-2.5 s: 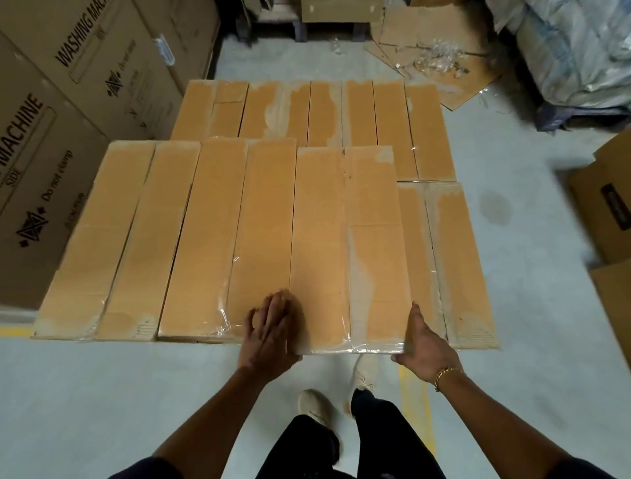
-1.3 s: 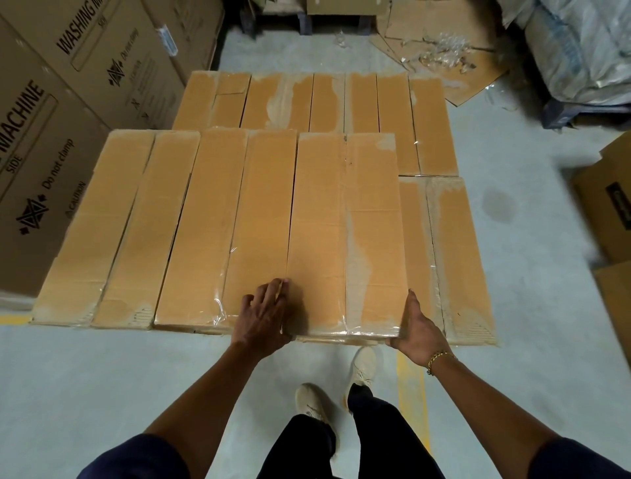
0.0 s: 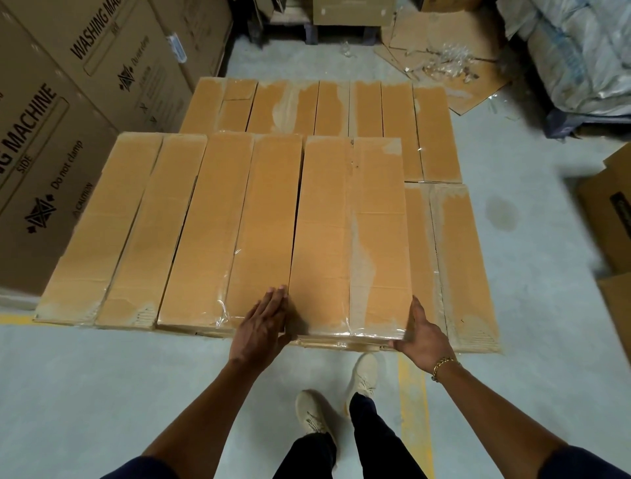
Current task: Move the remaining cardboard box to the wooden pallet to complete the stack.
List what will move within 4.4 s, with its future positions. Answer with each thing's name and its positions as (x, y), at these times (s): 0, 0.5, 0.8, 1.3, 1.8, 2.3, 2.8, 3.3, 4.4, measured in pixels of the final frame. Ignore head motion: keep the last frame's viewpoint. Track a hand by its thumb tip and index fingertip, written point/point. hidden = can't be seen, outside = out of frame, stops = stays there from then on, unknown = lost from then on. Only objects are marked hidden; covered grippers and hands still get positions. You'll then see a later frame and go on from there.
taped brown cardboard box: (619, 311) (619, 311) (619, 311) (619, 311) (619, 311) (619, 311) (619, 311) (619, 311) outside
left hand: (291, 344)/(285, 295) (306, 321)/(284, 275) (336, 292)/(314, 237) outside outside outside outside outside outside
right hand: (388, 344)/(417, 295) (391, 331)/(428, 285) (435, 314)/(472, 271) outside outside outside outside outside outside

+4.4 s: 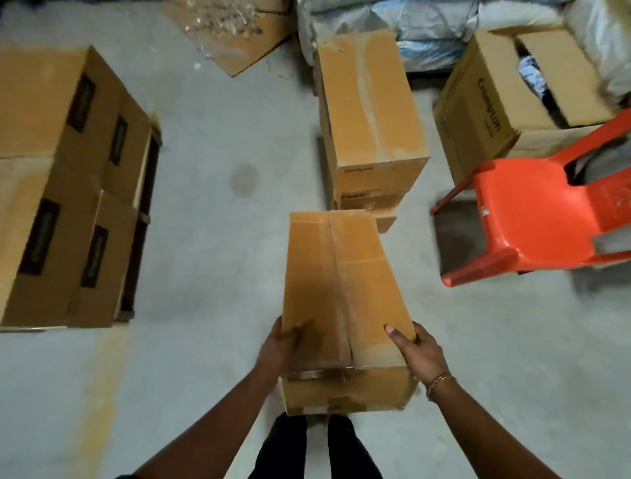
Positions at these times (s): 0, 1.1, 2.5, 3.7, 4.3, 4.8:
taped brown cardboard box: (342, 301) outside outside outside outside outside
left hand: (303, 316)/(295, 315) outside outside outside outside outside
right hand: (388, 326)/(395, 327) outside outside outside outside outside

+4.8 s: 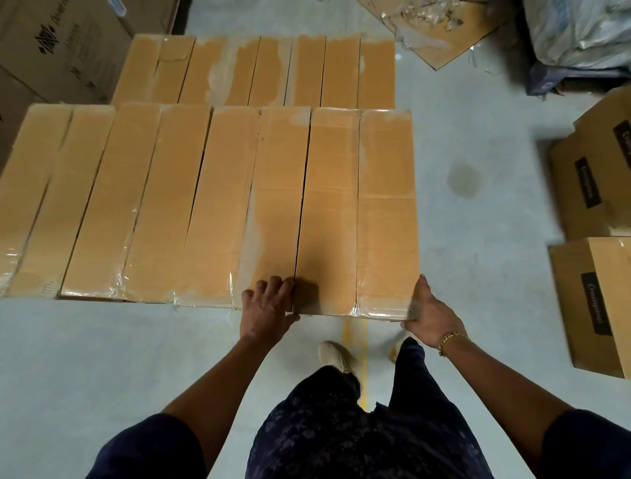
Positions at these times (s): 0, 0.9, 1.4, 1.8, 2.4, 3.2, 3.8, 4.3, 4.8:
taped brown cardboard box: (358, 209) (357, 210) (338, 216) stops
taped brown cardboard box: (595, 304) (595, 304) (595, 304) (595, 304) (595, 304) (595, 304) (592, 300) outside outside
left hand: (297, 323)/(287, 285) (301, 314)/(288, 279) (355, 268)/(333, 236) (559, 264)/(517, 219) outside outside outside/(606, 341) outside outside
right hand: (404, 325)/(422, 275) (407, 324)/(419, 277) (451, 296)/(475, 260) (624, 324)/outside outside outside outside outside outside

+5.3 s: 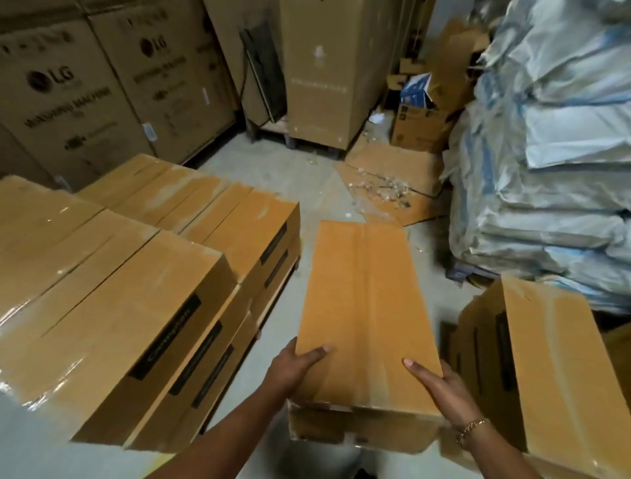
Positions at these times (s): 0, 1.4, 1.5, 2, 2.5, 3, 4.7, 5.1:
taped brown cardboard box: (365, 321) (253, 117) (241, 116) (236, 130) (248, 140) (257, 151) hidden hidden
left hand: (331, 341)/(312, 336) (247, 109)/(238, 133) (241, 109)/(233, 133) (256, 118)/(257, 147) (273, 130)/(277, 151) (283, 138)/(287, 156) unknown
right hand: (406, 362)/(414, 361) (275, 105)/(276, 111) (264, 104)/(264, 108) (246, 108)/(239, 117) (251, 115)/(234, 130) (258, 128)/(246, 142) unknown

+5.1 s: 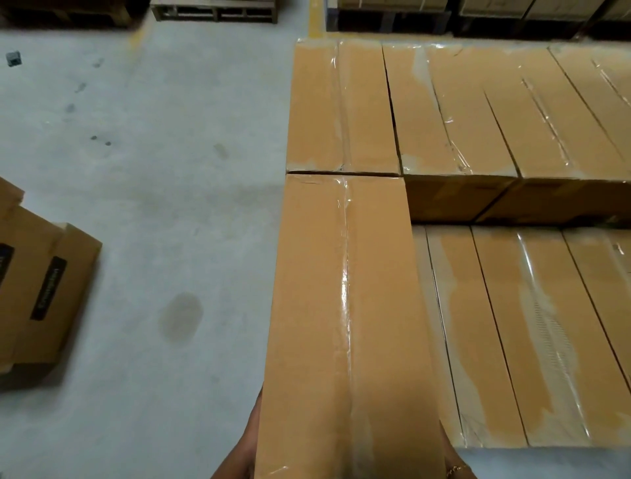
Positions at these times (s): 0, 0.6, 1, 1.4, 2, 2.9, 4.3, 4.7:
taped brown cardboard box: (8, 198) (8, 198) (8, 198) (8, 198) (8, 198) (8, 198) outside outside

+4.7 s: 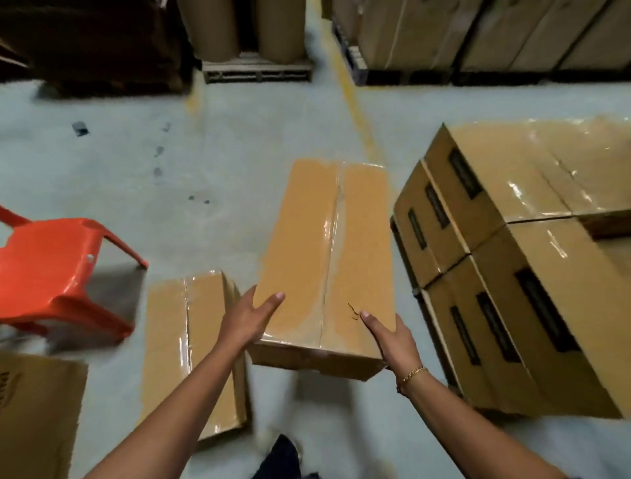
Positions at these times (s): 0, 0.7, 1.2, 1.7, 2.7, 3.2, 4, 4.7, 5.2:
taped brown cardboard box: (328, 259) outside outside outside outside outside outside outside outside
left hand: (282, 291)/(255, 285) outside outside outside outside outside outside outside outside
right hand: (363, 310)/(377, 308) outside outside outside outside outside outside outside outside

